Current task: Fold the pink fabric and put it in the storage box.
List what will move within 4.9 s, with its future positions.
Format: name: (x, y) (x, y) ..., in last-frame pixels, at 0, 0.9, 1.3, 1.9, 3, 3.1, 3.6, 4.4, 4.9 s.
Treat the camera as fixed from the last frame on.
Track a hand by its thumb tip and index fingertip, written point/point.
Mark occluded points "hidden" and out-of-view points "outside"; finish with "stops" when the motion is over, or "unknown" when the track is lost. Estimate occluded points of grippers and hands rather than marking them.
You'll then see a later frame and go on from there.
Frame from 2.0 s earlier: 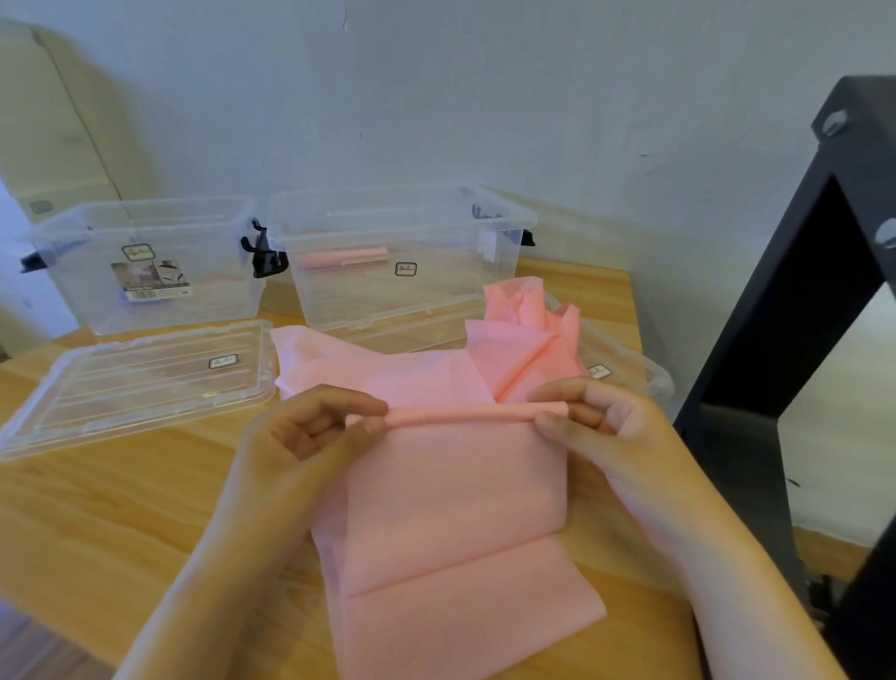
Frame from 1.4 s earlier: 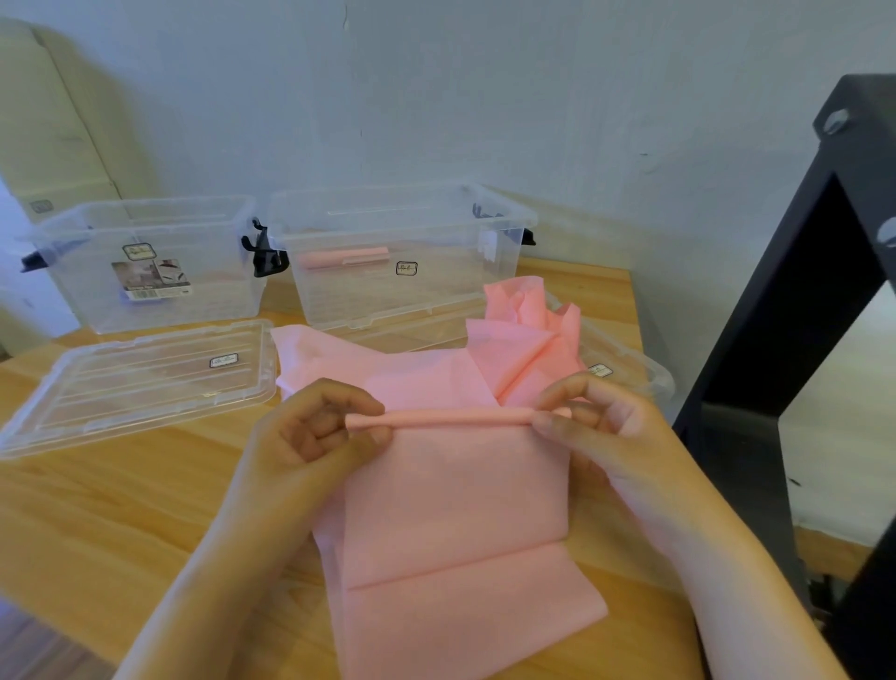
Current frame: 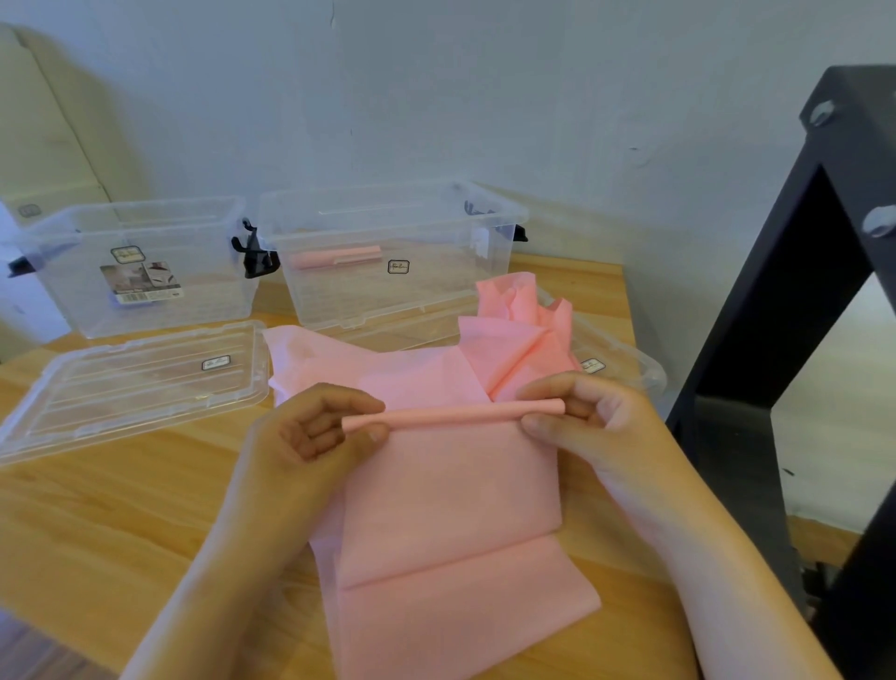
pink fabric strip: (452, 461) (449, 463) (450, 464) (450, 461) (444, 442) (444, 443) (441, 441) (438, 463) (423, 457)
left hand: (389, 432)/(390, 413) (388, 430)/(391, 416) (386, 428)/(384, 428) (411, 440)/(398, 413) (370, 400)/(381, 382) (373, 399)/(380, 381) (367, 399)/(372, 389) (390, 437)/(376, 402) (377, 424)/(355, 410)
right hand: (519, 421)/(511, 400) (514, 422)/(509, 406) (519, 416)/(515, 406) (514, 422)/(511, 403) (529, 386)/(533, 386) (529, 385)/(535, 386) (531, 384)/(526, 374) (489, 436)/(488, 408) (496, 419)/(485, 405)

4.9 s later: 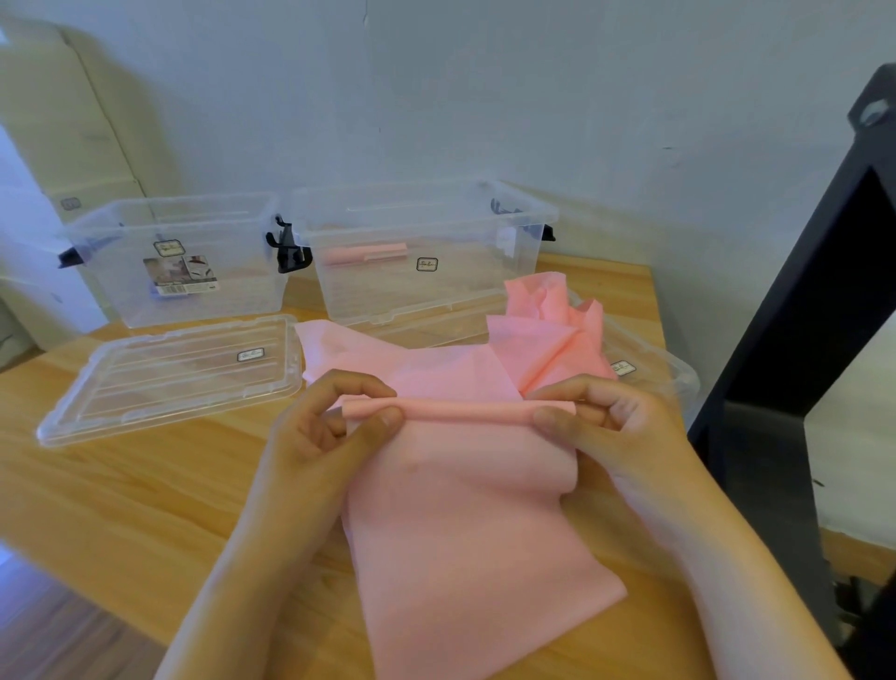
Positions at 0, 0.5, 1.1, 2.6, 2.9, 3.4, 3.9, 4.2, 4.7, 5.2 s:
left hand: (417, 419)/(396, 404) (404, 413)/(411, 411) (416, 432)/(413, 407) (445, 455)/(413, 412) (444, 440)/(420, 410) (425, 441)/(416, 412) (427, 431)/(410, 409) (436, 443)/(411, 411) (432, 428)/(424, 405) (444, 444)/(424, 416)
right hand: (535, 418)/(523, 404) (543, 396)/(528, 399) (541, 419)/(527, 400) (530, 433)/(522, 411) (531, 429)/(531, 413) (532, 429)/(528, 415) (533, 429)/(522, 405) (523, 437)/(519, 418) (540, 427)/(531, 386) (527, 442)/(526, 409)

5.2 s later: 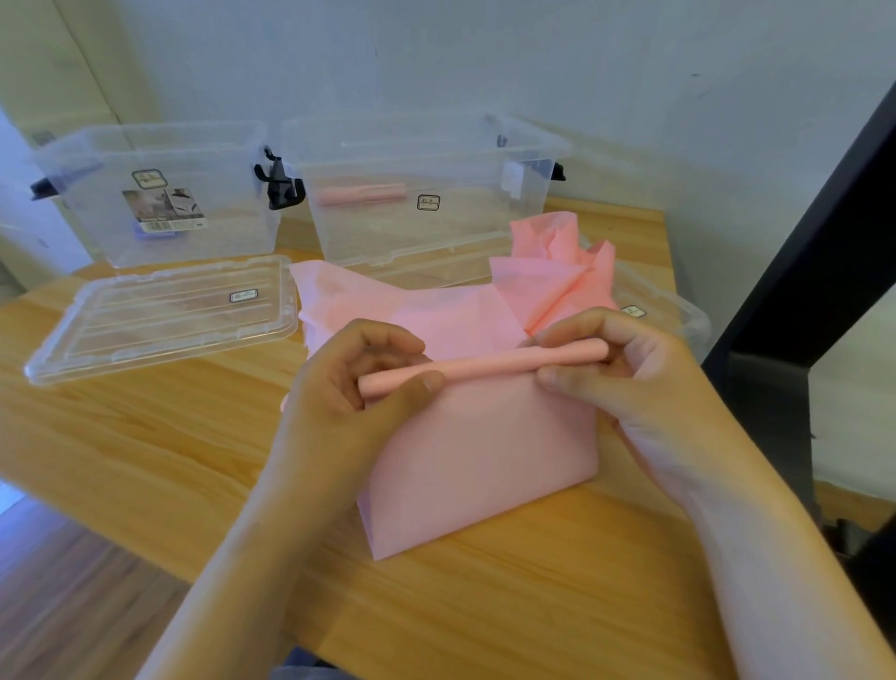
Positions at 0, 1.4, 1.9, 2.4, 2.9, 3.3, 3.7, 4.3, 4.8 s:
left hand: (447, 380)/(426, 351) (449, 398)/(424, 368) (444, 394)/(417, 358) (454, 399)/(420, 359) (462, 396)/(427, 362) (437, 381)/(428, 361) (445, 397)/(430, 364) (442, 395)/(427, 356) (479, 387)/(451, 387)
right hand: (533, 380)/(534, 345) (526, 374)/(518, 363) (528, 369)/(518, 359) (527, 372)/(521, 358) (530, 373)/(522, 356) (527, 383)/(532, 355) (518, 374)/(513, 360) (517, 376)/(516, 359) (533, 367)/(536, 356)

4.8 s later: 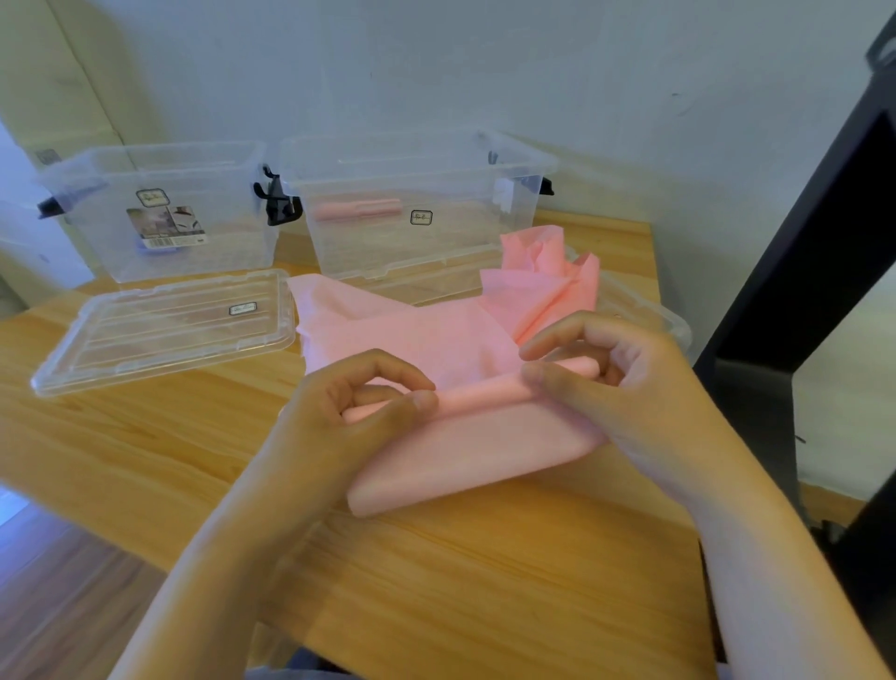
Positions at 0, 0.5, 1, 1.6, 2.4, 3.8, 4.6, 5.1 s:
pink fabric strip: (473, 409) (470, 406) (461, 405) (455, 406) (450, 398) (442, 362) (433, 368) (434, 367)
left hand: (463, 393)/(438, 394) (438, 398)/(425, 385) (428, 398)/(413, 369) (441, 407)/(411, 372) (429, 397)/(402, 366) (424, 357)/(390, 332) (406, 389)/(382, 350) (391, 366)/(371, 360)
right hand: (514, 374)/(517, 364) (516, 392)/(520, 361) (504, 388)/(508, 362) (504, 388)/(504, 368) (505, 382)/(505, 361) (536, 333)/(555, 307) (543, 330)/(540, 311) (519, 340)/(514, 302)

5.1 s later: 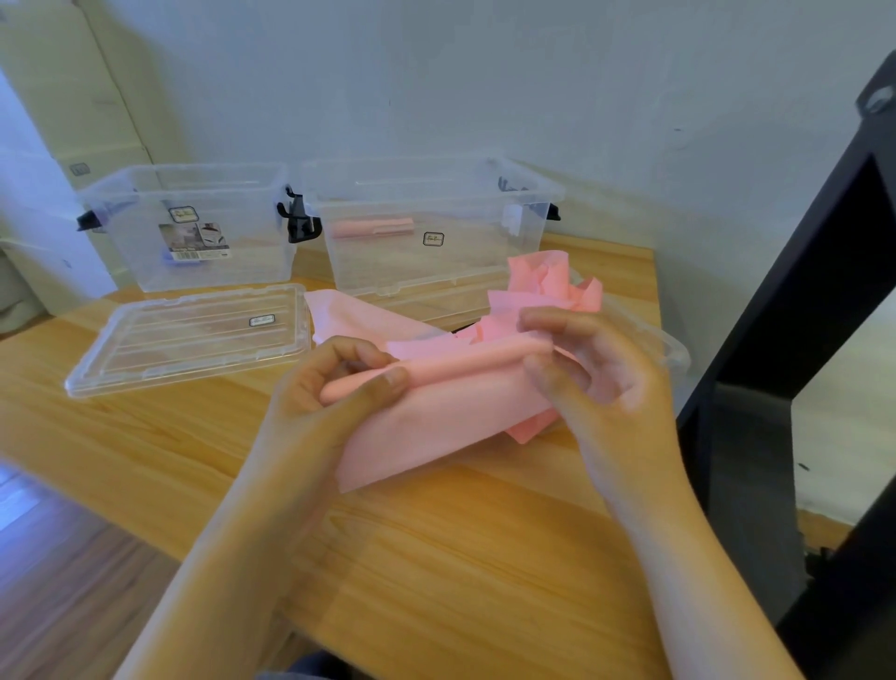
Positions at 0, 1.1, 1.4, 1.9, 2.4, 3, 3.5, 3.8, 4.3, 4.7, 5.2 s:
pink fabric strip: (445, 381) (451, 405) (439, 408) (437, 418) (424, 393) (434, 401) (435, 414) (439, 412) (433, 411) (459, 418) (454, 421)
left hand: (407, 380)/(388, 373) (421, 412)/(398, 378) (404, 416)/(371, 376) (418, 426)/(402, 397) (409, 389)/(379, 367) (405, 407)/(384, 377) (406, 415)/(389, 369) (405, 413)/(392, 390) (401, 399)/(384, 352) (425, 413)/(401, 377) (439, 429)/(410, 381)
right hand: (524, 359)/(521, 324) (504, 398)/(508, 367) (493, 420)/(497, 375) (485, 422)/(491, 379) (514, 384)/(527, 354) (513, 385)/(527, 332) (493, 405)/(494, 380) (493, 416)/(505, 355) (512, 409)/(502, 380) (527, 392)/(510, 383) (512, 406)/(511, 371)

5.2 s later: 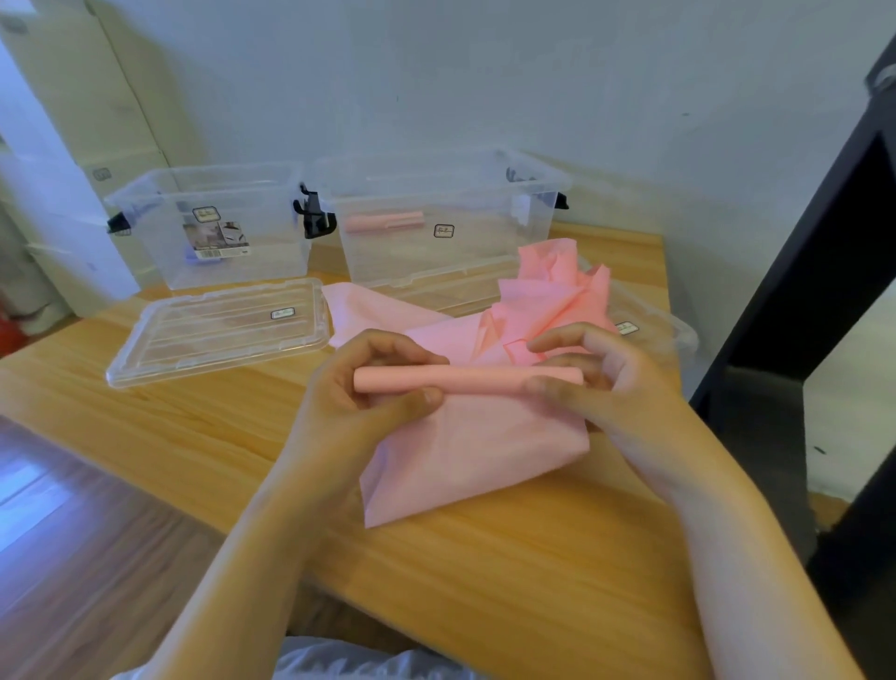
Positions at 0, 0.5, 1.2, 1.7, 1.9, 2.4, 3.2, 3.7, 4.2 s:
pink fabric strip: (469, 398) (474, 386) (467, 371) (483, 371) (481, 376) (472, 384) (458, 388) stops
left hand: (455, 405)/(428, 361) (444, 384)/(428, 344) (381, 353)/(369, 330) (415, 371)/(394, 324) (418, 376)/(434, 352) (435, 386)/(438, 372) (426, 395)/(410, 359) (433, 393)/(410, 361) (434, 386)/(411, 358)
right hand: (523, 383)/(522, 352) (523, 368)/(528, 350) (523, 362)/(527, 348) (539, 351)/(544, 334) (537, 359)/(541, 339) (523, 374)/(533, 334) (521, 374)/(514, 354) (511, 384)/(511, 353) (512, 390)/(514, 358)

